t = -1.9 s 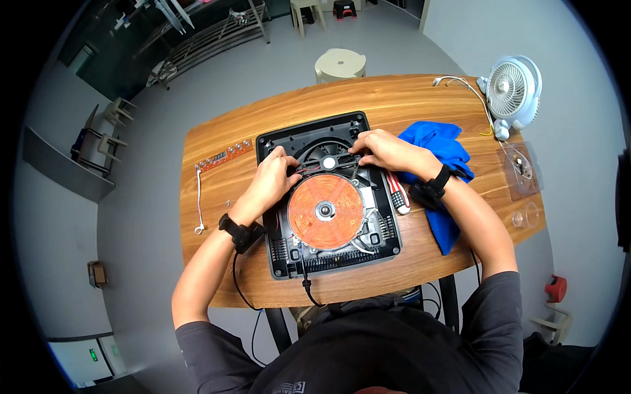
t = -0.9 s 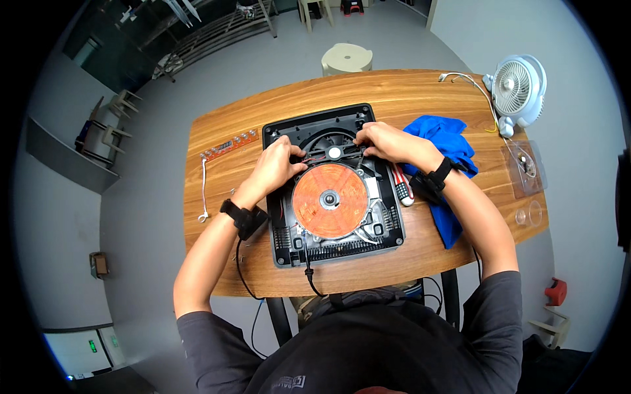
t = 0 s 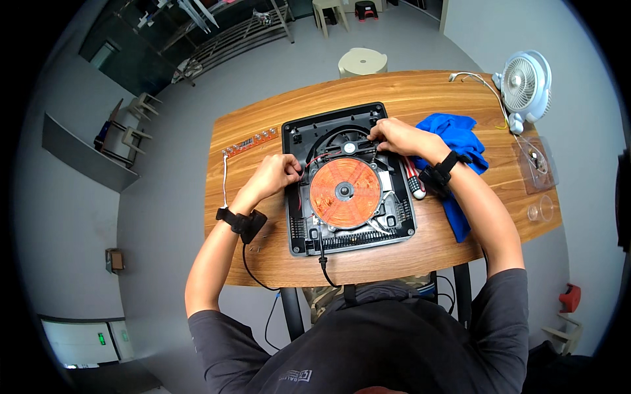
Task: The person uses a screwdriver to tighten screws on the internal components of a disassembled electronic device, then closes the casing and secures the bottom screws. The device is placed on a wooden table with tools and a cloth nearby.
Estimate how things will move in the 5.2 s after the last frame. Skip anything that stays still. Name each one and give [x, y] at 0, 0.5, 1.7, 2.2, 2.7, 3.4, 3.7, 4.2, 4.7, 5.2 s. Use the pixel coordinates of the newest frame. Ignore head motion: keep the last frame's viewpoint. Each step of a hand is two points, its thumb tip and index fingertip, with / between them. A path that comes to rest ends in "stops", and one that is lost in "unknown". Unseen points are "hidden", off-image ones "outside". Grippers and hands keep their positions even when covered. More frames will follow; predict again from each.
red and black fan wire: [301, 175] [304, 170] [308, 166] [309, 165] [309, 167] [310, 166] [310, 165] [308, 169] [306, 178] [304, 182]
left hand: [296, 176]/[295, 171] [299, 175]/[298, 172] [301, 174]/[301, 170] [301, 168]/[303, 165] [300, 168]/[302, 170] [300, 170]/[302, 172] [301, 171]/[303, 172] [302, 178]/[300, 175] [304, 202]/[301, 197] [304, 213]/[302, 206]

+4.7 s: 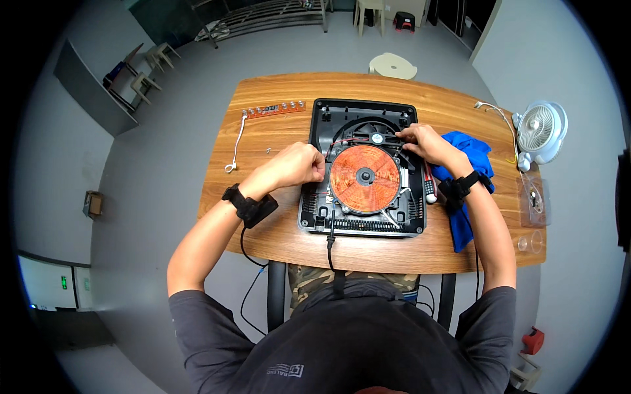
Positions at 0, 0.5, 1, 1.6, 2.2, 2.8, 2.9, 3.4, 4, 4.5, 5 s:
left hand: [319, 179]/[317, 174] [317, 190]/[316, 183] [319, 192]/[319, 183] [321, 188]/[319, 184] [320, 182]/[318, 180] [324, 181]/[320, 179] [324, 181]/[321, 180] [323, 182]/[321, 180] [296, 167]/[298, 161] [260, 162]/[262, 161] [269, 151]/[264, 146]
right hand: [406, 148]/[399, 136] [405, 146]/[397, 133] [408, 147]/[398, 130] [406, 151]/[395, 134] [406, 151]/[395, 134] [406, 151]/[394, 134] [406, 151]/[394, 134] [406, 151]/[394, 134] [409, 145]/[397, 124] [429, 161]/[436, 147] [423, 174]/[433, 160]

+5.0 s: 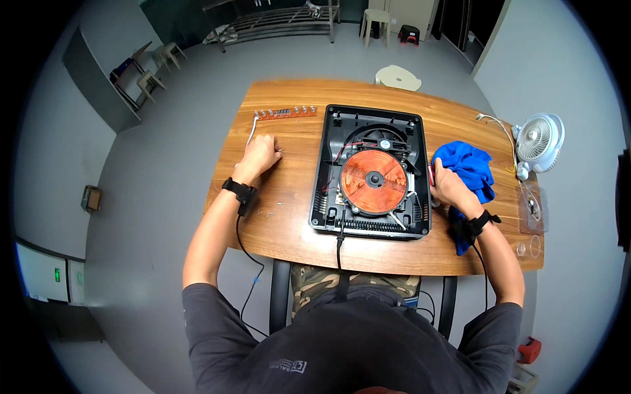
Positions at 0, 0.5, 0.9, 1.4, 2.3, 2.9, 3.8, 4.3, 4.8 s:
stars-and-stripes handled screwdriver: [432, 177] [430, 176] [437, 173] [426, 161] [411, 168] [422, 163] [449, 129] [440, 127] [436, 126]
small silver screw: hidden hidden hidden [325, 132] [357, 147] [366, 149] [413, 139] stops
left hand: [278, 153]/[273, 148] [277, 150]/[273, 139] [272, 149]/[272, 146] [320, 129]/[321, 131] [349, 146]/[352, 144] [357, 152]/[362, 144] [376, 146]/[379, 137] stops
right hand: [427, 181]/[436, 168] [424, 183]/[433, 170] [433, 182]/[441, 169] [428, 175]/[426, 156] [414, 184]/[411, 165] [424, 170]/[424, 163] [454, 132]/[458, 122] [443, 130]/[447, 116] [439, 129]/[443, 115]

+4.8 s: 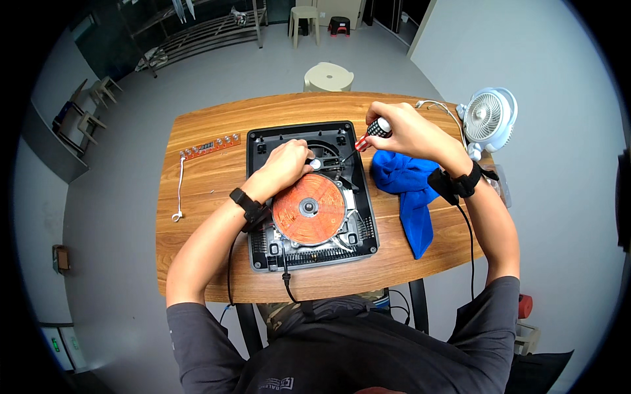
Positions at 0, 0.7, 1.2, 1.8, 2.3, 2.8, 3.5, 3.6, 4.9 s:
stars-and-stripes handled screwdriver: [364, 143] [354, 142] [354, 137] [354, 136] [352, 136] [353, 136] [351, 139] stops
right hand: [370, 140]/[373, 122] [354, 121]/[363, 111] [349, 117]/[367, 105] [350, 119]/[368, 110] [343, 118]/[365, 109] [347, 118]/[365, 107] [342, 118]/[363, 113] [343, 119]/[363, 113] [344, 124]/[355, 111]

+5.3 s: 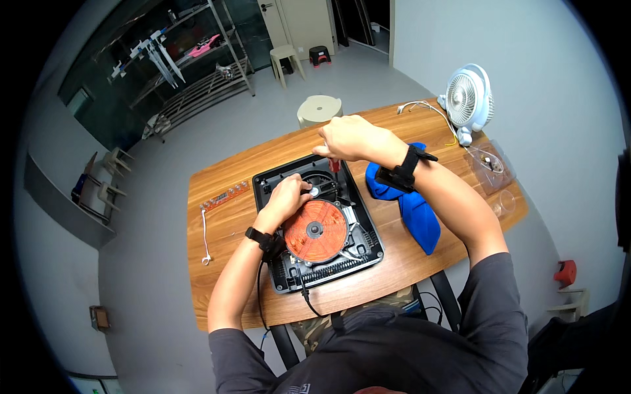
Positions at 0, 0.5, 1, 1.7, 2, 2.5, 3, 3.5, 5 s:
left hand: [309, 199]/[308, 188] [308, 199]/[308, 188] [308, 198]/[307, 187] [307, 198]/[306, 187] [308, 198]/[307, 186] [309, 199]/[306, 189] [309, 197]/[306, 187] [309, 198]/[306, 188] [244, 220]/[245, 214]

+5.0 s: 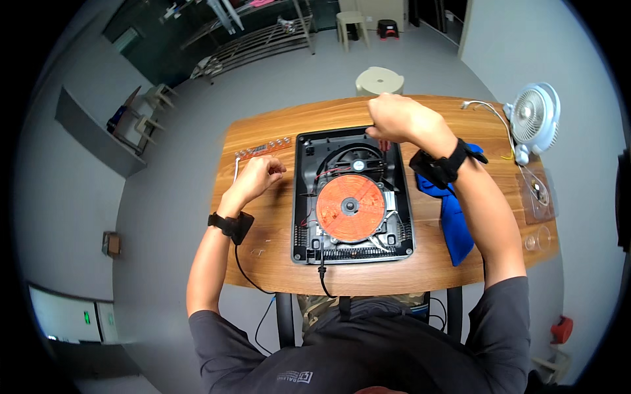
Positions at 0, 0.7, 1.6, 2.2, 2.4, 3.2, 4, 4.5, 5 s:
stars-and-stripes handled screwdriver: [385, 145] [385, 147] [376, 125] [350, 132] [352, 134] [363, 135] [358, 136] [345, 138] [341, 142]
small silver screw: hidden hidden [303, 177] [308, 159] [309, 160] [318, 162] hidden hidden hidden
left hand: [280, 176]/[283, 170] [265, 189]/[265, 183] [300, 177]/[301, 177] [305, 161]/[309, 159] [306, 161]/[310, 157] [314, 162]/[319, 163] [325, 177]/[327, 158] [333, 176]/[333, 163] [333, 176]/[334, 164]
right hand: [375, 130]/[386, 128] [376, 134]/[389, 124] [375, 111]/[386, 106] [361, 120]/[361, 120] [363, 123]/[363, 122] [374, 123]/[373, 124] [363, 130]/[368, 122] [349, 132]/[357, 123] [341, 137]/[350, 127]

